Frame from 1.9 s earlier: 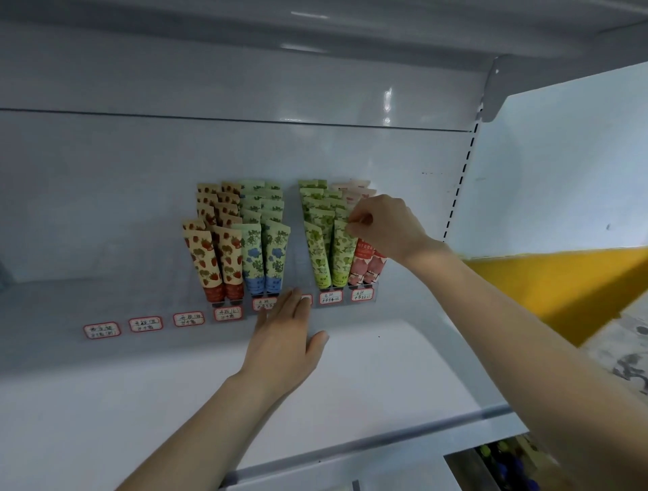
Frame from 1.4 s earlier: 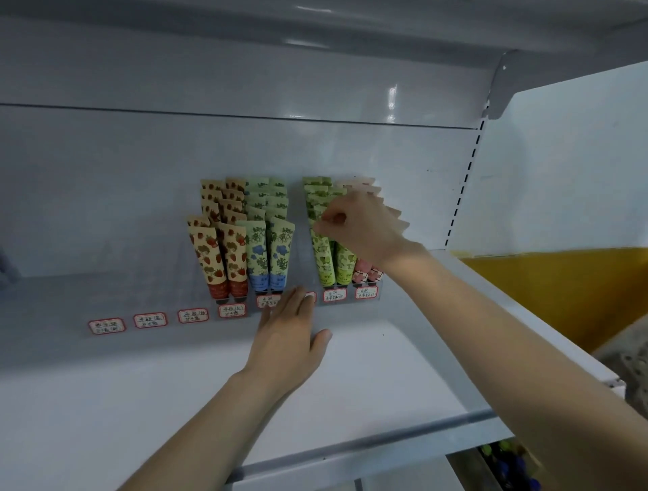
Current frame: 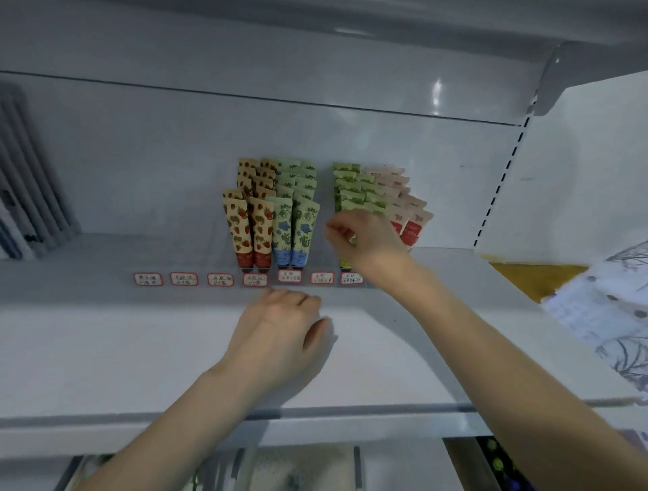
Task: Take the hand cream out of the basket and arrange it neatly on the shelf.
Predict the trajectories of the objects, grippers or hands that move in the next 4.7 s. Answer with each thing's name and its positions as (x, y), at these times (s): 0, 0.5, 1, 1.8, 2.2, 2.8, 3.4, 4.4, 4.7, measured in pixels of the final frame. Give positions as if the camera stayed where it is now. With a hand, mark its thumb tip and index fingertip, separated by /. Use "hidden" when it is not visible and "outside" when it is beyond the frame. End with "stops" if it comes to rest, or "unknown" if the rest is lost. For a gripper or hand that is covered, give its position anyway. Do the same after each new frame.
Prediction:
green lemon-print hand cream tube: hidden hidden hidden hidden hidden (175, 452) (195, 429) outside outside
green lemon-print hand cream tube: hidden hidden hidden hidden hidden hidden (115, 470) outside outside
blue and orange hand cream tube: hidden hidden hidden (77, 490) hidden hidden (108, 465) outside outside
left hand: (321, 315)/(308, 319) (181, 410)/(174, 408) outside outside/(66, 487) outside/(105, 467) outside/(115, 479) (106, 487)/(119, 434) outside outside
right hand: (333, 223)/(332, 231) (214, 296)/(216, 300) outside outside (164, 478)/(165, 490) (151, 477)/(180, 460) (180, 430)/(194, 430) outside outside

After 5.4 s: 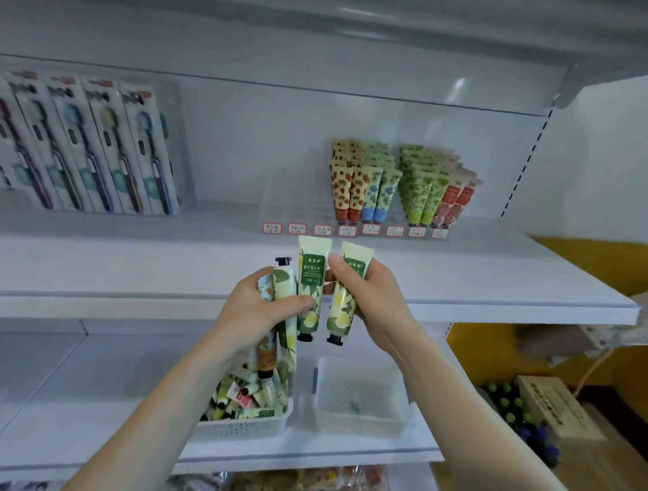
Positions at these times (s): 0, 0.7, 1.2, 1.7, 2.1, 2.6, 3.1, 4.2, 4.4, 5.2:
green lemon-print hand cream tube: (347, 292) (339, 228) (339, 204) (348, 219) (333, 213) (320, 175) (296, 163) (318, 180) (320, 183) (314, 143)
green lemon-print hand cream tube: (311, 288) (312, 203) (300, 194) (273, 194) (253, 193) (252, 189) (248, 178) (272, 195) (273, 195) (274, 179)
green lemon-print hand cream tube: (286, 309) (295, 218) (285, 208) (259, 210) (243, 209) (243, 208) (239, 197) (260, 209) (260, 209) (262, 193)
blue and orange hand cream tube: (266, 326) (281, 231) (271, 222) (246, 224) (235, 227) (238, 228) (230, 217) (249, 226) (249, 226) (251, 210)
left hand: (315, 304)/(308, 287) (316, 210)/(314, 204) (306, 205)/(304, 197) (276, 201)/(276, 191) (257, 195)/(255, 190) (257, 193)/(254, 189) (252, 185)/(250, 178) (275, 201)/(276, 195) (275, 200)/(277, 195) (277, 183)/(275, 179)
right hand: (324, 261)/(323, 265) (338, 197)/(327, 207) (337, 178)/(329, 181) (345, 196)/(343, 200) (337, 195)/(334, 194) (327, 160)/(325, 155) (299, 150)/(297, 145) (321, 162)/(320, 163) (324, 164)/(325, 169) (318, 120)/(318, 121)

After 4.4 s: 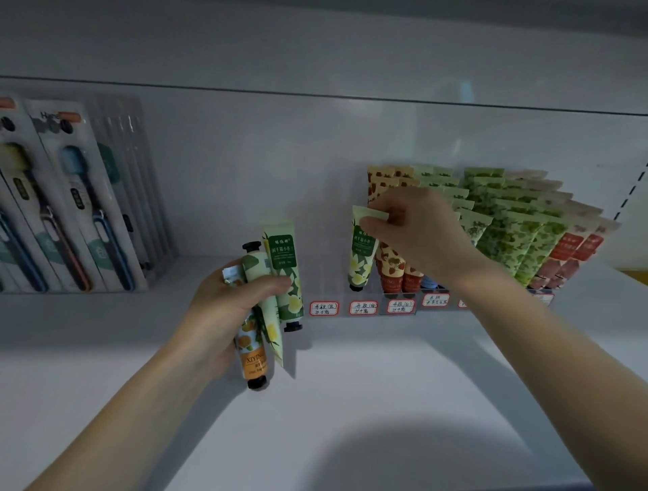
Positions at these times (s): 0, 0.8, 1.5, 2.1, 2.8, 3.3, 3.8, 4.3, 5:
green lemon-print hand cream tube: (363, 247) (347, 179) (357, 187) (358, 188) (359, 201) stops
green lemon-print hand cream tube: (286, 274) (286, 247) (278, 243) (283, 243) (285, 244) (288, 238) (297, 240) (306, 236) (332, 187)
green lemon-print hand cream tube: (265, 300) (268, 273) (262, 270) (267, 270) (268, 270) (271, 268) (278, 267) (283, 265) (295, 259)
blue and orange hand cream tube: (247, 330) (250, 301) (248, 299) (251, 297) (254, 298) (255, 297) (261, 296) (265, 293) (279, 287)
left hand: (291, 283)/(292, 272) (292, 253)/(289, 246) (284, 251)/(282, 245) (290, 249)/(288, 243) (290, 250)/(290, 243) (294, 247)/(292, 242) (302, 248)/(300, 242) (308, 245)/(305, 238) (316, 233)/(313, 229)
right hand: (367, 214)/(368, 220) (351, 144)/(350, 145) (353, 157)/(354, 155) (355, 158)/(356, 157) (361, 174)/(359, 172) (357, 177)/(355, 169) (360, 173)/(360, 160) (360, 145)/(356, 151) (342, 150)/(342, 152)

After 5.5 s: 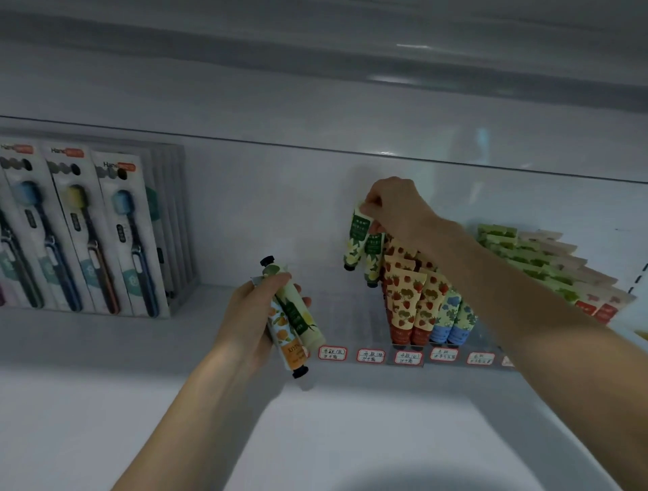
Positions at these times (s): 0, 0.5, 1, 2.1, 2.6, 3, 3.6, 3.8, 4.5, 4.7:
green lemon-print hand cream tube: (357, 237) (358, 244) (355, 247) (364, 253) (360, 253) stops
green lemon-print hand cream tube: (294, 306) (295, 308) (294, 310) (300, 314) (299, 315) (301, 313) (299, 313) (301, 302) (316, 301) (316, 300)
blue and orange hand cream tube: (283, 330) (285, 331) (285, 333) (289, 337) (288, 340) (288, 338) (288, 339) (287, 327) (302, 323) (302, 323)
left hand: (290, 273)/(297, 277) (292, 276)/(299, 279) (292, 279)/(299, 281) (299, 284)/(304, 288) (298, 285)/(303, 289) (302, 283)/(307, 286) (301, 284)/(306, 287) (302, 273)/(307, 277) (318, 271)/(323, 274) (320, 271)/(323, 273)
right hand: (362, 201)/(365, 209) (356, 209)/(361, 213) (350, 210)/(355, 211) (361, 218)/(365, 222) (354, 217)/(359, 220) (355, 215)/(351, 213) (358, 218)/(355, 214) (355, 218)/(354, 214) (369, 218)/(374, 216) (364, 215)/(369, 214)

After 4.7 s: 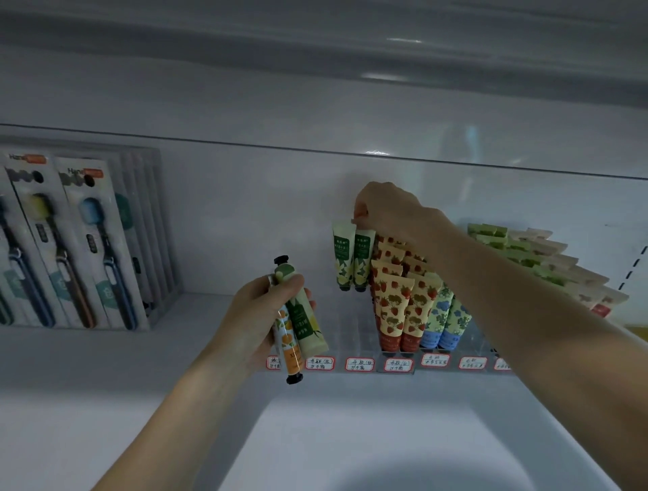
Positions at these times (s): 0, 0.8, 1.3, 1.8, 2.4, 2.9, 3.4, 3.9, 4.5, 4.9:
green lemon-print hand cream tube: (300, 309) (301, 311) (301, 312) (310, 304) (319, 265) (349, 226) (362, 263) (364, 268) stops
blue and orange hand cream tube: (286, 333) (285, 335) (286, 336) (286, 327) (265, 335) (252, 325) (278, 327) (275, 332) (260, 339) (257, 341)
left hand: (304, 278)/(307, 280) (304, 280)/(307, 283) (305, 281)/(307, 283) (321, 284)/(314, 279) (286, 280)/(288, 279) (275, 254)/(264, 269) (272, 287)/(281, 289) (273, 289)/(279, 287) (278, 290)/(273, 292) (275, 290)/(275, 291)
right hand: (351, 217)/(356, 215) (341, 230)/(345, 220) (341, 226)/(343, 215) (314, 206)/(322, 216) (364, 243)/(356, 243) (340, 218)/(333, 187) (363, 229)/(366, 230) (364, 238)/(368, 237) (365, 238)/(374, 234) (377, 236)/(378, 231)

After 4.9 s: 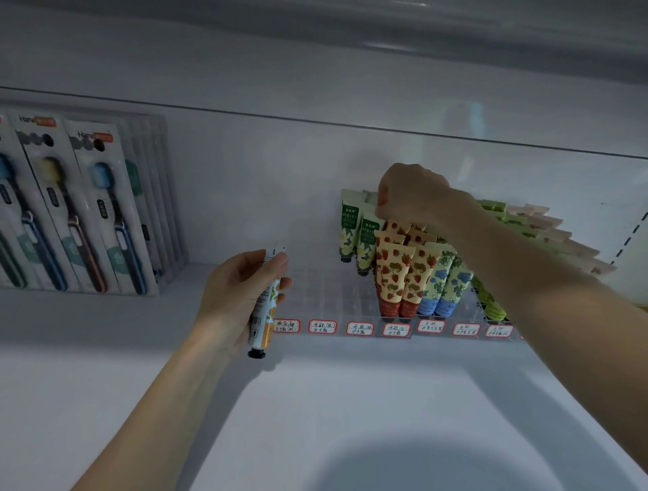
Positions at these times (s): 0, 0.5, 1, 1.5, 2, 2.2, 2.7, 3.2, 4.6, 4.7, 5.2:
green lemon-print hand cream tube: (368, 239) (370, 237) (371, 237) (360, 264) (360, 264) (360, 264) (360, 264) (360, 264) hidden hidden hidden
blue and orange hand cream tube: (265, 302) (268, 303) (270, 301) (283, 287) (271, 257) (271, 259) (303, 225) (309, 239) (354, 259) (354, 262) (355, 269)
left hand: (283, 254)/(283, 256) (282, 252)/(284, 254) (282, 254)/(289, 257) (280, 234)/(296, 255) (268, 264)/(269, 263) (264, 267)/(267, 265) (266, 350)/(240, 350) (264, 350)/(239, 353) (267, 359)/(239, 354) (267, 361)/(239, 352) (265, 351)/(240, 344)
right hand: (380, 208)/(381, 203) (379, 209)/(384, 206) (371, 198)/(379, 198) (297, 241)/(298, 239) (283, 222)/(287, 228) (277, 227)/(283, 235) (315, 197)/(315, 204) (321, 212)/(321, 218) (367, 233)/(367, 241) (368, 236)/(370, 245) (369, 247)/(373, 252)

